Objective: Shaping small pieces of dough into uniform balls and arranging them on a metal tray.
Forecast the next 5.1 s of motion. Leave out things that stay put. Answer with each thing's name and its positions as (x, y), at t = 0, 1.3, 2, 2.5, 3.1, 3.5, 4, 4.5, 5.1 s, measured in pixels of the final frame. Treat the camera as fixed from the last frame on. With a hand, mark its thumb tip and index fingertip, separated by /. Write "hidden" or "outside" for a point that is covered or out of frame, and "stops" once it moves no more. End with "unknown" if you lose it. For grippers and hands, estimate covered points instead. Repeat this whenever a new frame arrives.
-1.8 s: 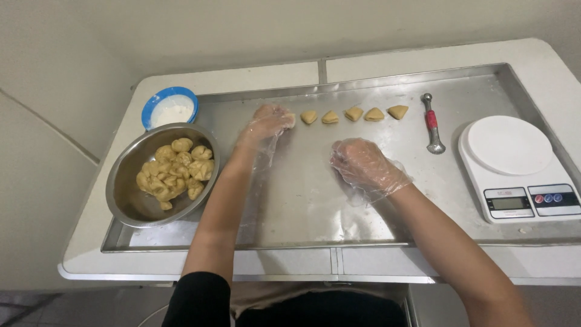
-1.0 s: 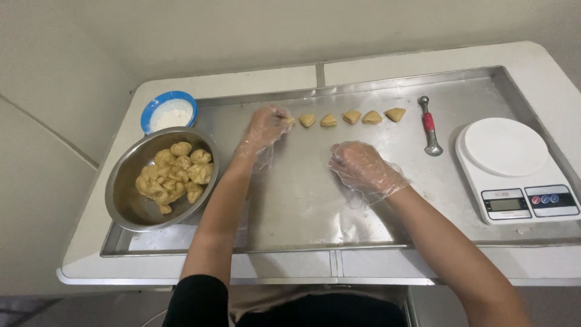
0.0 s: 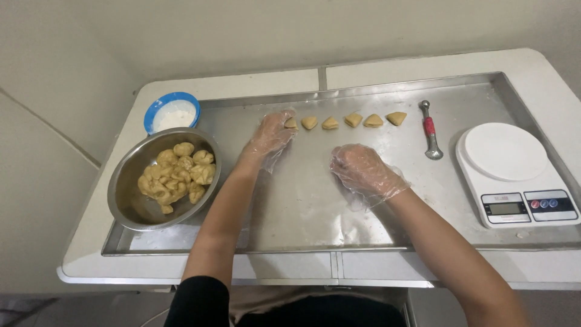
rounded lump of yellow dough: (203, 159) hidden (197, 141) (274, 132) (318, 138) (316, 148) (291, 145) (340, 140) (344, 142)
left hand: (292, 133)/(291, 115) (205, 174)/(201, 160) (205, 153)/(198, 140) (279, 125)/(279, 115) (302, 131)/(317, 136) (325, 167)/(319, 135) (273, 119)/(290, 126) (307, 175)/(303, 145) (210, 149)/(203, 144)
right hand: (338, 167)/(341, 164) (335, 167)/(340, 163) (336, 168)/(340, 163) (297, 163)/(303, 119) (304, 148)/(311, 126) (322, 126)/(313, 131) (291, 170)/(305, 145) (328, 130)/(327, 125) (337, 115)/(341, 135)

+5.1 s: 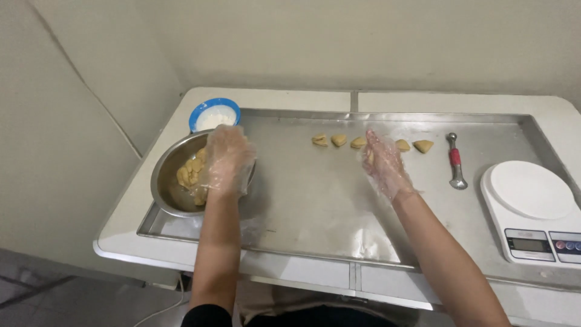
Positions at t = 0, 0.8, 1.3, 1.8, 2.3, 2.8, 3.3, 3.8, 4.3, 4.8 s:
rounded lump of yellow dough: (370, 157) (348, 149) (348, 155) (341, 151) (346, 154) (344, 151) (334, 139) (320, 146) (309, 149) (324, 157)
left hand: (245, 146)/(238, 140) (361, 164)/(361, 136) (358, 174)/(357, 135) (353, 157)/(352, 139) (345, 146)/(352, 146) (342, 148)/(345, 141) (334, 136)/(332, 136) (325, 129)/(332, 135) (288, 116)/(313, 145) (314, 126)/(336, 141)
right hand: (369, 130)/(370, 150) (354, 141)/(342, 136) (346, 146)/(338, 140) (351, 146)/(338, 142) (350, 145)/(335, 144) (354, 146)/(344, 148) (357, 136)/(350, 144) (348, 147)/(347, 147) (344, 154)/(348, 147) (349, 157)/(346, 145)

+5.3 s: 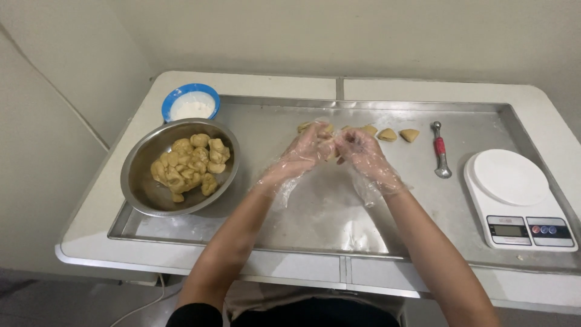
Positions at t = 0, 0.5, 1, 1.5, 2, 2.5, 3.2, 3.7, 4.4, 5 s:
rounded lump of yellow dough: (329, 145) (334, 149) (335, 149) (338, 158) (330, 161) (332, 164) (333, 163) (337, 166) (333, 165) (353, 143)
left hand: (333, 143)/(329, 125) (332, 157)/(334, 149) (332, 144)/(334, 146) (322, 162)/(331, 152) (339, 166)/(339, 162) (330, 154)/(337, 158) (327, 153)/(333, 154) (329, 161)/(334, 159) (327, 160)/(334, 153) (296, 127)/(304, 136)
right hand: (336, 140)/(335, 140) (341, 139)/(339, 149) (345, 136)/(340, 126) (317, 173)/(318, 133) (316, 177)/(323, 134) (314, 175)/(324, 133) (312, 177)/(322, 130) (313, 178)/(318, 144) (312, 174)/(317, 147) (334, 142)/(337, 138)

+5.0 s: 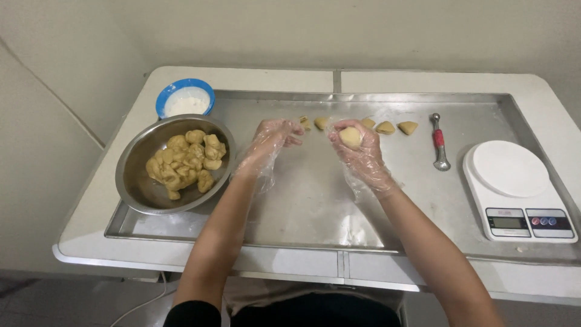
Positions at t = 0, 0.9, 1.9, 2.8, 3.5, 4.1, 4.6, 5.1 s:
rounded lump of yellow dough: (350, 137) (347, 138) (341, 144) (338, 145) (336, 148) (333, 145) stops
left hand: (292, 122)/(300, 131) (316, 132)/(317, 133) (323, 145)/(320, 150) (331, 147)/(331, 137) (333, 152)/(334, 140) (332, 153)/(335, 133) (329, 151)/(331, 136) (333, 160)/(334, 136)
right hand: (330, 137)/(333, 132) (325, 136)/(331, 145) (320, 145)/(323, 141) (318, 147)/(316, 141) (319, 149)/(313, 142) (314, 154)/(312, 138) (320, 156)/(310, 140) (318, 155)/(319, 153)

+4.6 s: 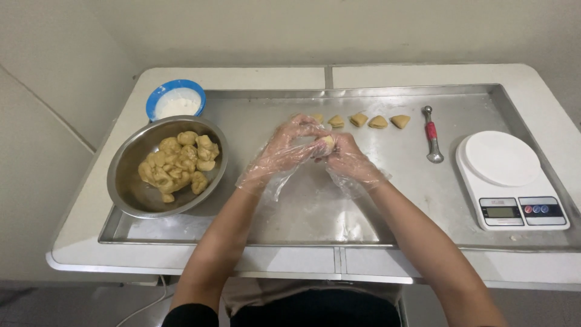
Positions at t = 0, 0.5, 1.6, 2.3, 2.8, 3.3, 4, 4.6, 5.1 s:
rounded lump of yellow dough: (326, 144) (324, 145) (327, 139) (318, 140) (313, 141) (309, 132) (305, 127) (307, 181) hidden
left hand: (324, 149)/(325, 133) (327, 158)/(328, 134) (328, 154)/(328, 133) (318, 146)/(321, 132) (316, 152)/(318, 138) (312, 139)/(314, 126) (308, 134)/(307, 114) (308, 174)/(300, 165) (260, 150)/(256, 146)
right hand: (315, 154)/(305, 138) (313, 153)/(314, 151) (323, 149)/(320, 146) (318, 151)/(313, 151) (319, 152)/(327, 160) (319, 138)/(316, 153) (321, 141)/(312, 153) (348, 126)/(340, 127) (361, 108)/(361, 125)

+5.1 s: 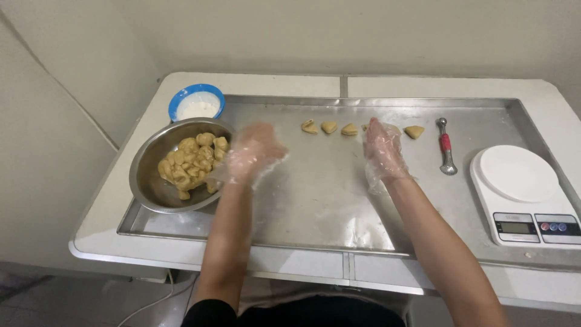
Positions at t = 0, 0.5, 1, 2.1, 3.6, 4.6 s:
left hand: (272, 154)/(268, 150) (285, 132)/(277, 115) (305, 147)/(297, 118) (307, 140)/(316, 124) (302, 151)/(283, 121) (299, 155)/(284, 126)
right hand: (373, 116)/(372, 133) (382, 112)/(373, 140) (346, 144)/(343, 141) (338, 156)/(342, 155) (337, 183)/(326, 173) (314, 186)/(310, 163)

